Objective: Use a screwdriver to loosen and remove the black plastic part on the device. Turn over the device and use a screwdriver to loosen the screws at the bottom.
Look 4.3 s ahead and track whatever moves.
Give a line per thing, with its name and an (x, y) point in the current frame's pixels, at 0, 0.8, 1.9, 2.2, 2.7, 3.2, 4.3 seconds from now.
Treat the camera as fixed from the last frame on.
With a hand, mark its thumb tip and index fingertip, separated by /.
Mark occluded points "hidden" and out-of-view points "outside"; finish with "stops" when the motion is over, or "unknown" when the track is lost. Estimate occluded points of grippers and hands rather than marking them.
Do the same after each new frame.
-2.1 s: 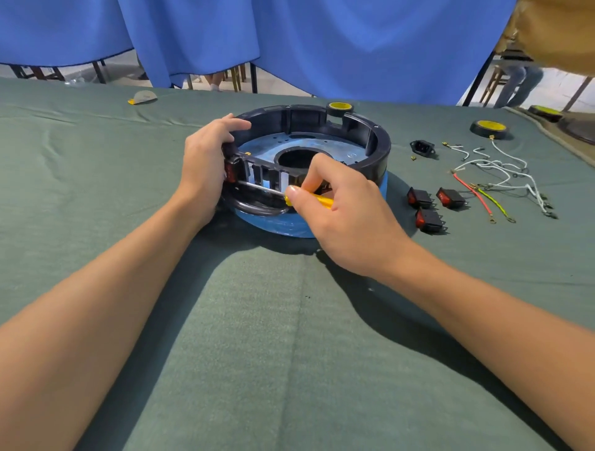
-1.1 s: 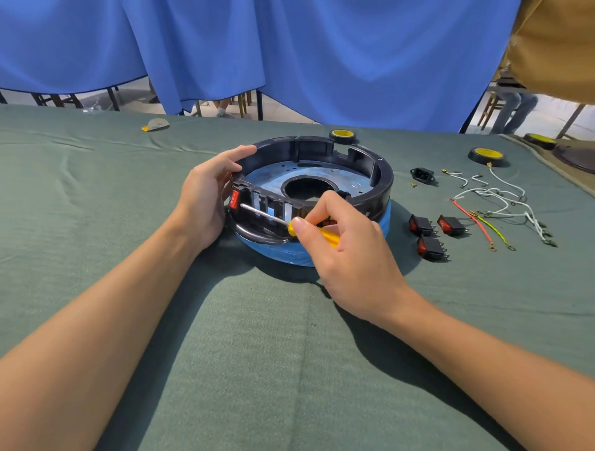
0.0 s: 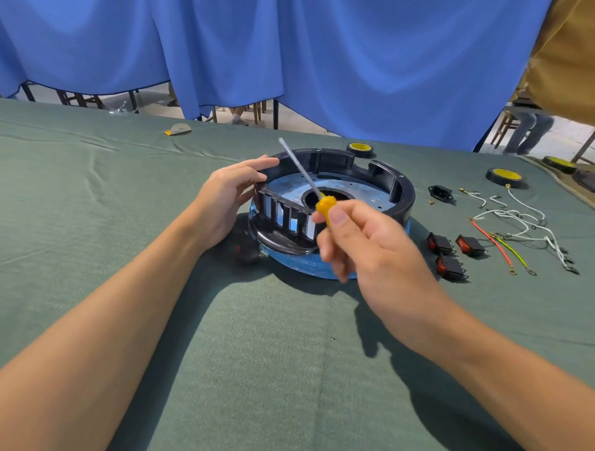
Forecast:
round black and blue appliance base: (330, 210) (330, 210) (335, 212) (334, 212) (334, 213) (334, 213) (337, 171)
yellow-handled screwdriver: (324, 201) (233, 267) (536, 241) (522, 248) (519, 266) (515, 263) (495, 246)
black and red rocker switch: (244, 251) hidden (497, 250) (493, 264) (488, 273) (481, 272) (483, 275)
left hand: (261, 179)/(281, 163) (243, 181)/(260, 169) (376, 221)/(357, 218) (377, 226)/(366, 212) (379, 226)/(365, 214) (374, 227)/(363, 211) (386, 208)/(366, 135)
right hand: (328, 210)/(310, 225) (253, 278)/(228, 248) (490, 269)/(490, 241) (483, 271)/(482, 248) (481, 281)/(479, 275) (482, 272)/(475, 263) (470, 245)/(464, 236)

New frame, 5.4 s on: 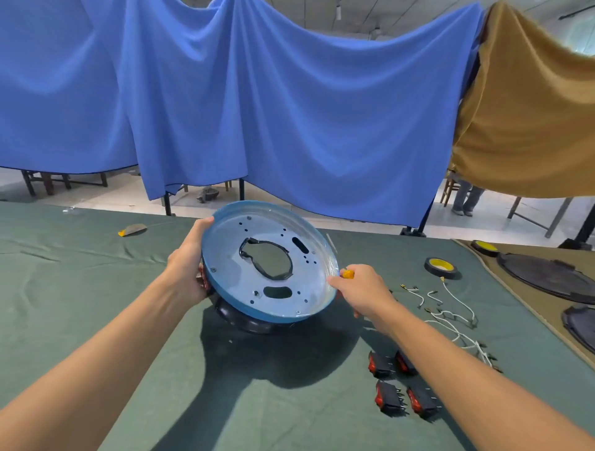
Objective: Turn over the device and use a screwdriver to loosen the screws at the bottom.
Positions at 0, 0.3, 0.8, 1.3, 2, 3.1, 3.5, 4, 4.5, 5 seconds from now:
round black and blue appliance base: (268, 265) (267, 275) (273, 291) (272, 299) (265, 305) stops
yellow-handled screwdriver: (343, 272) (341, 265) (348, 263) (345, 278) (346, 256) (346, 257) (344, 257) (338, 258) stops
left hand: (220, 217)/(224, 237) (213, 237)/(220, 264) (223, 286)/(218, 311) (211, 291)/(188, 303) (322, 320)/(332, 301) (326, 320)/(338, 301) stops
right hand: (332, 278)/(342, 287) (338, 281)/(342, 281) (337, 272)/(344, 283) (341, 294)/(334, 293) (355, 256)/(347, 252) (343, 235)/(349, 235) (341, 237)/(346, 236) (326, 244)/(337, 225) (331, 247)/(329, 227) (337, 250)/(328, 237)

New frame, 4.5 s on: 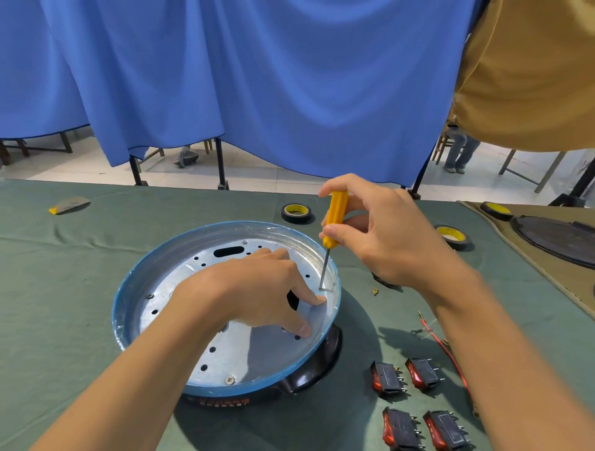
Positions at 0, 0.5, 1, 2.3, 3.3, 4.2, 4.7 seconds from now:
yellow-handled screwdriver: (330, 241) (330, 243) (338, 243) (327, 245) (311, 225) (323, 238) (319, 231)
left hand: (317, 328)/(330, 298) (315, 327)/(330, 297) (317, 326)/(330, 295) (318, 326)/(331, 296) (319, 326)/(328, 297) (329, 317)/(332, 299) (328, 313)/(331, 300)
right hand: (319, 225)/(316, 197) (329, 229)/(316, 212) (323, 203)/(347, 213) (311, 228)/(322, 220) (287, 216)/(319, 225) (312, 218)/(319, 211) (312, 213)/(315, 215)

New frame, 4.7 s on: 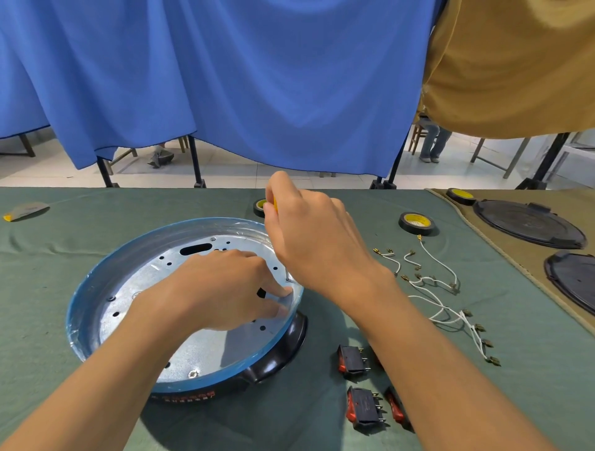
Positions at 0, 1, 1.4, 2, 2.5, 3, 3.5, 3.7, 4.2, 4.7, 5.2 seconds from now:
yellow-handled screwdriver: (279, 223) (287, 234) (293, 235) (297, 234) (295, 234) (280, 235) (292, 235) stops
right hand: (271, 205)/(274, 207) (268, 208)/(278, 209) (280, 211)/(288, 207) (286, 204)/(294, 205) (275, 222)/(314, 227) (271, 234)/(281, 231) (261, 223)/(313, 232) (270, 231)/(306, 231) (284, 240)/(288, 234) (275, 229)/(306, 233) (249, 229)/(307, 222)

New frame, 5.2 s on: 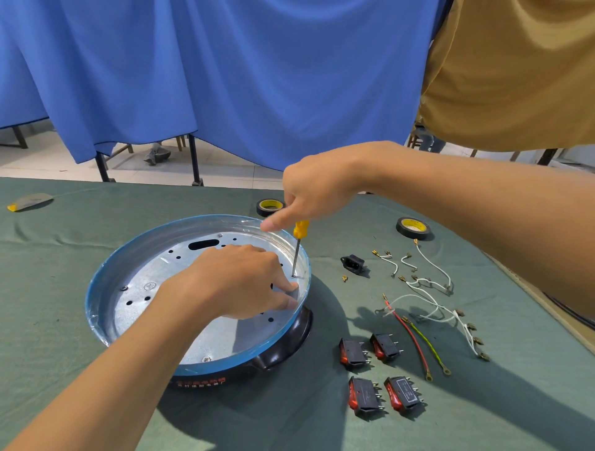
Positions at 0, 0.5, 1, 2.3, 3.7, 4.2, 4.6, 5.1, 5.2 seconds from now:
left hand: (301, 293)/(303, 284) (302, 292)/(302, 282) (302, 292)/(300, 283) (304, 291)/(302, 281) (302, 292)/(292, 281) (303, 288)/(288, 281) (304, 286)/(282, 283) (303, 286)/(274, 287) (303, 286)/(274, 287)
right hand: (261, 226)/(315, 222) (295, 233)/(294, 231) (284, 225)/(306, 229) (297, 235)/(316, 230) (280, 233)/(298, 224) (261, 211)/(305, 211) (268, 201)/(312, 205) (281, 216)/(316, 226) (289, 227)/(305, 224)

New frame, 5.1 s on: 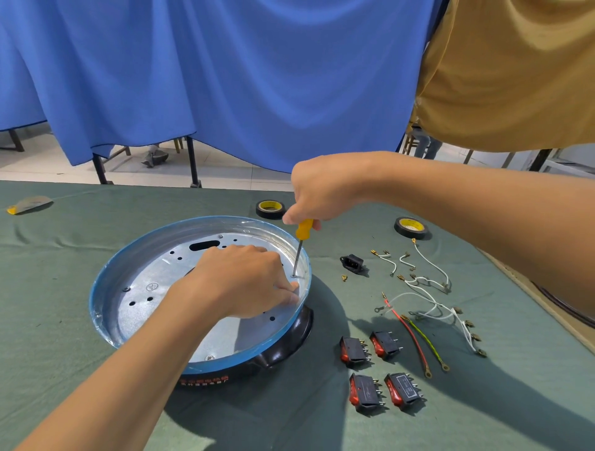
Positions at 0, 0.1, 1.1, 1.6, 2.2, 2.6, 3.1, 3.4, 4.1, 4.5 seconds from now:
right hand: (281, 216)/(315, 225) (289, 227)/(304, 224) (292, 231)/(297, 223) (290, 230)/(290, 222) (269, 205)/(316, 217) (270, 205)/(316, 217) (287, 213)/(304, 215) (288, 214)/(307, 216) (278, 198)/(311, 205) (281, 199)/(307, 201)

